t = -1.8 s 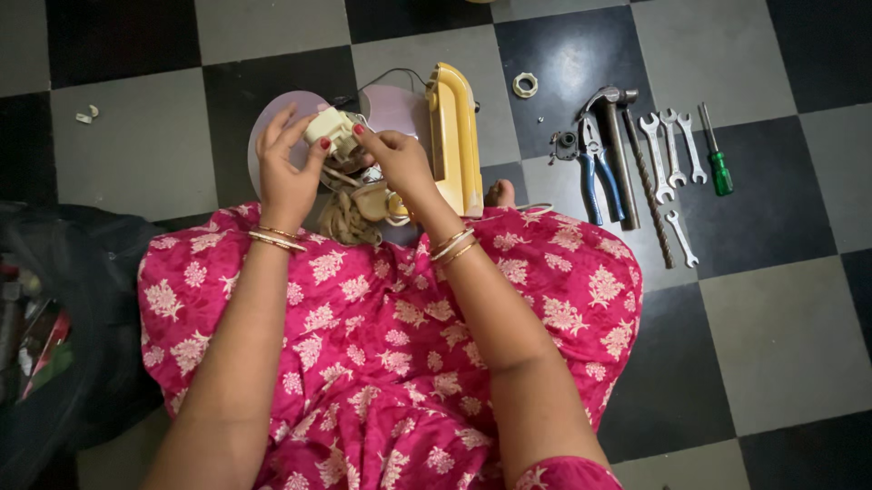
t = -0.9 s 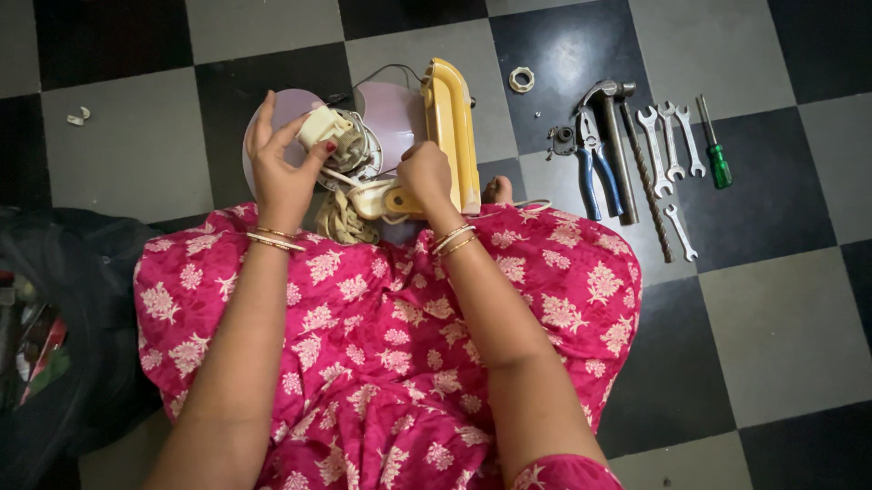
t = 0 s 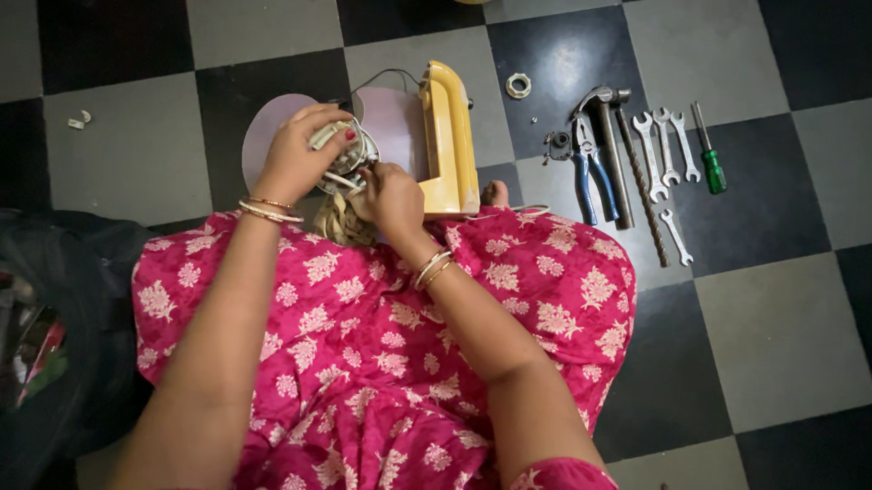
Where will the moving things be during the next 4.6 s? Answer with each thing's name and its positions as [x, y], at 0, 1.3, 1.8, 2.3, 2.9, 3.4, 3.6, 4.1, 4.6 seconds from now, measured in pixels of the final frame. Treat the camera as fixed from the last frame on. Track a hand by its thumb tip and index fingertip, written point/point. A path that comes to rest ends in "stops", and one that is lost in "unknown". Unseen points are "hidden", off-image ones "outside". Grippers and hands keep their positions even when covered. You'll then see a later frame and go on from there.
cream plastic fan gearbox: [328, 135] [332, 135] [330, 130] [322, 134] [329, 127] [328, 127] [328, 127] [337, 150] [334, 152]
left hand: [348, 135]/[346, 117] [351, 149]/[351, 135] [344, 149]/[331, 69] [320, 163]/[332, 106] [310, 133]/[316, 105] [277, 110]/[298, 95] [282, 112]/[301, 101] [299, 137]/[313, 134] [283, 139]/[308, 132]
right hand: [361, 170]/[374, 179] [362, 170]/[367, 171] [359, 175]/[350, 117] [366, 168]/[363, 123] [369, 165]/[373, 156] [370, 167]/[374, 156] [371, 168]/[379, 158] [391, 164]/[389, 141] [357, 175]/[354, 143]

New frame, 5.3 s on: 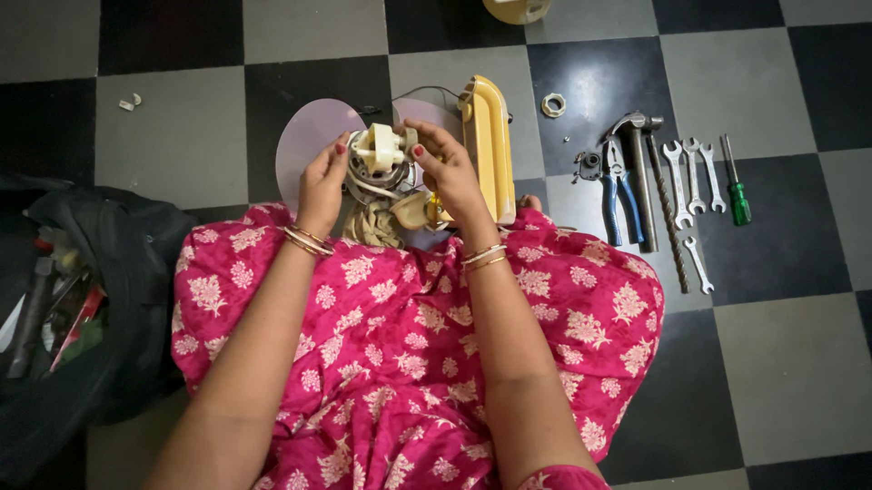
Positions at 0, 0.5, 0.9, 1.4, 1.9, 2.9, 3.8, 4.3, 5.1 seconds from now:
small yellow screwdriver: [436, 208] [425, 201] [417, 201] [420, 206] [415, 209] hidden hidden hidden [535, 149]
left hand: [343, 148]/[349, 136] [349, 152]/[349, 134] [357, 172]/[359, 155] [332, 153]/[341, 137] [314, 143]/[315, 124] [357, 150]/[363, 124] [366, 162]/[361, 129] [369, 161]/[366, 119] [368, 164]/[366, 124]
right hand: [414, 150]/[408, 124] [411, 135]/[405, 103] [411, 135]/[393, 108] [411, 123]/[396, 103] [390, 133]/[401, 115] [406, 147]/[403, 134] [410, 130]/[403, 118] [407, 128]/[398, 113] [558, 137]/[585, 115]

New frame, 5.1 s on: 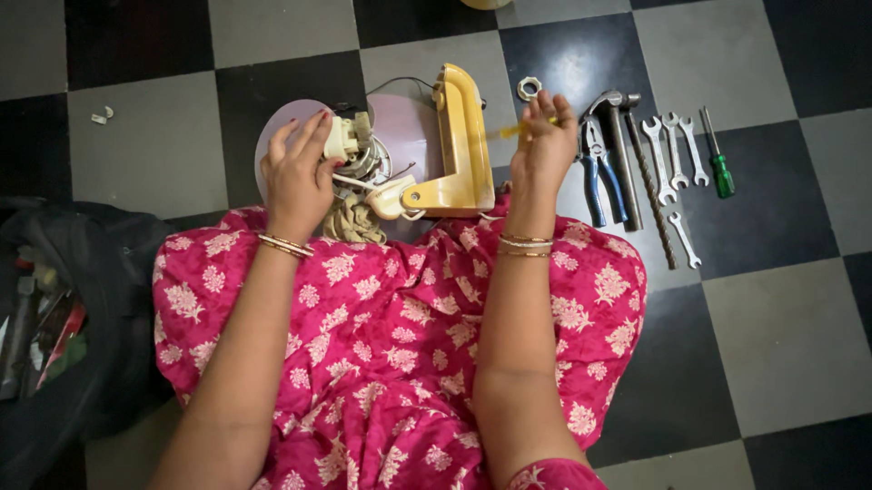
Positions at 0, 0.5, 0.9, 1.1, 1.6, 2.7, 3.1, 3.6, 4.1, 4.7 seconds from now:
yellow table fan with pink blades: [381, 163] [383, 163] [382, 164] [383, 166] [377, 162] [377, 165] [367, 164] [341, 161] [364, 201] [377, 205]
small yellow screwdriver: [510, 132] [426, 160] [411, 150] [404, 149] [416, 152] [456, 136] [472, 129] [466, 204] [458, 301] [431, 195]
left hand: [337, 158]/[330, 117] [337, 159]/[332, 118] [335, 159]/[331, 116] [337, 159]/[333, 116] [338, 158]/[331, 114] [334, 161]/[328, 116] [331, 162]/[325, 116] [333, 159]/[322, 119] [347, 164]/[330, 123] [353, 176]/[338, 129]
right hand: [532, 118]/[559, 93] [409, 164]/[429, 167] [392, 159]/[407, 153] [380, 164]/[394, 142] [398, 159]/[413, 147] [461, 152]/[474, 164] [448, 137]/[449, 139] [393, 221]/[426, 125] [366, 315]/[363, 272] [408, 159]/[406, 162]

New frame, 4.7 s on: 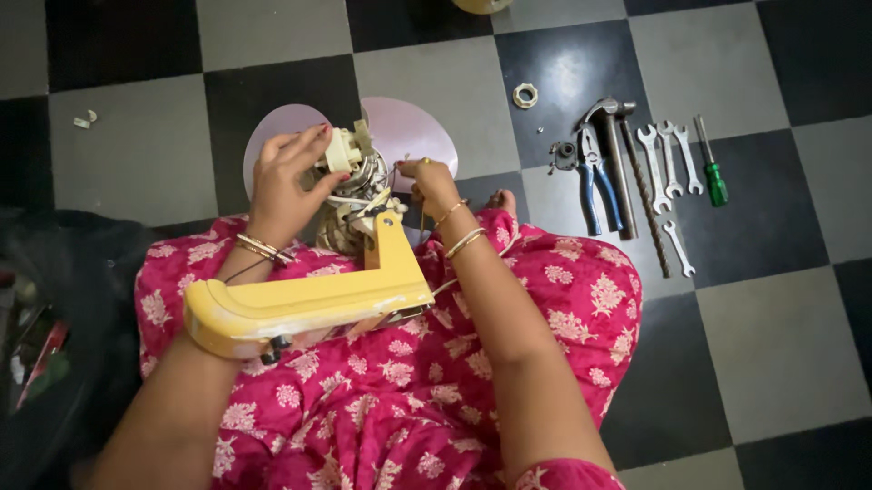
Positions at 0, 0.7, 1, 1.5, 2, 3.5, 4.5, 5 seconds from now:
yellow table fan with pink blades: [368, 207] [379, 210] [379, 210] [379, 208] stops
small yellow screwdriver: [424, 199] [390, 166] [392, 168] [397, 165] [397, 163] [405, 152] [403, 163] hidden
left hand: [344, 178]/[329, 132] [328, 176]/[329, 128] [324, 176]/[340, 127] [347, 162]/[366, 122] [354, 166]/[365, 138] [338, 185]/[344, 128] [354, 170]/[365, 136] [343, 172]/[367, 146]
right hand: [400, 163]/[399, 166] [379, 160]/[380, 143] [377, 163]/[377, 147] [379, 162]/[381, 148] [381, 162]/[381, 148] [367, 166]/[372, 135] [376, 176]/[372, 161] [396, 185]/[417, 179]

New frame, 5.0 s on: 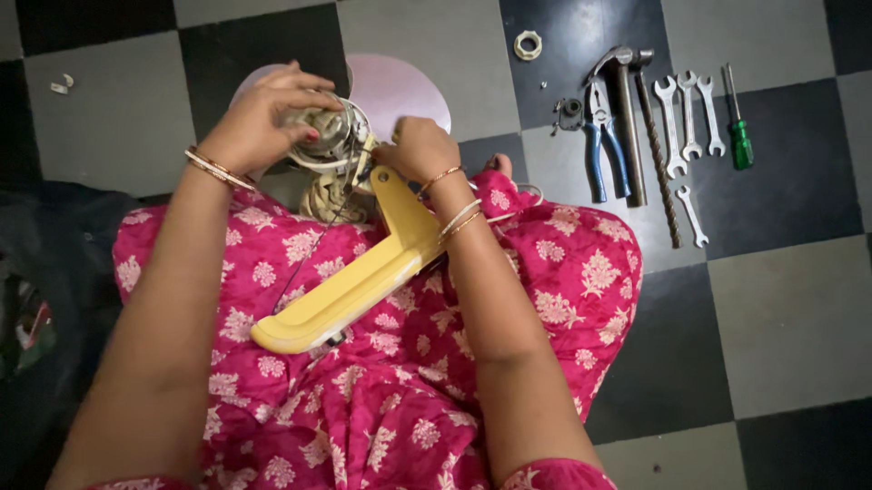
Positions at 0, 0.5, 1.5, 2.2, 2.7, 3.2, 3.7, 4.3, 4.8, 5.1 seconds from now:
yellow table fan with pink blades: [360, 171] [349, 182] [343, 186] [340, 187] [341, 186] [345, 187] [346, 184] stops
small yellow screwdriver: hidden hidden [418, 199] [366, 155] [375, 149] [371, 142] [371, 139] hidden hidden hidden
right hand: [375, 151]/[400, 144] [349, 190]/[380, 203] [330, 193]/[334, 187] [337, 154]/[337, 148] [353, 140]/[355, 132] [348, 142]/[352, 135] [346, 138]/[350, 132] [347, 139]/[350, 134] [347, 137]/[351, 134] [347, 132]/[354, 127]

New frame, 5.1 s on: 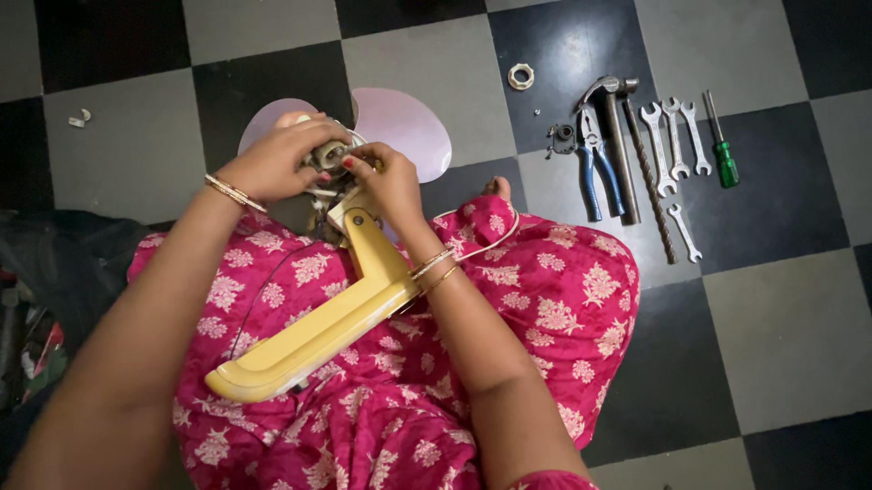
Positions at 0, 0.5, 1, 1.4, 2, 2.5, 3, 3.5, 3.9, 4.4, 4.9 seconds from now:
cream plastic fan gearbox: [326, 155] [321, 146] [329, 146] [331, 149] [334, 149] [339, 143] [334, 149] [310, 128] [339, 148] stops
small yellow screwdriver: hidden [448, 129] [549, 98] hidden hidden hidden hidden hidden hidden [421, 189] [425, 199]
left hand: [324, 175]/[346, 139] [316, 140]/[328, 90] [310, 137]/[331, 119] [311, 141]/[332, 122] [324, 130]/[329, 115] [327, 124]/[326, 112] [325, 125]/[327, 119] [305, 100]/[306, 104] [329, 127]/[329, 122] [318, 120]/[317, 114] [324, 123]/[324, 120]
right hand: [348, 161]/[354, 155] [433, 133]/[436, 109] [561, 64]/[575, 60] [380, 160]/[395, 185] [357, 178]/[364, 162] [363, 174]/[367, 167] [363, 173]/[365, 160] [355, 164]/[365, 162] [363, 164]/[364, 160] [361, 168]/[360, 164] [363, 172]/[363, 163]

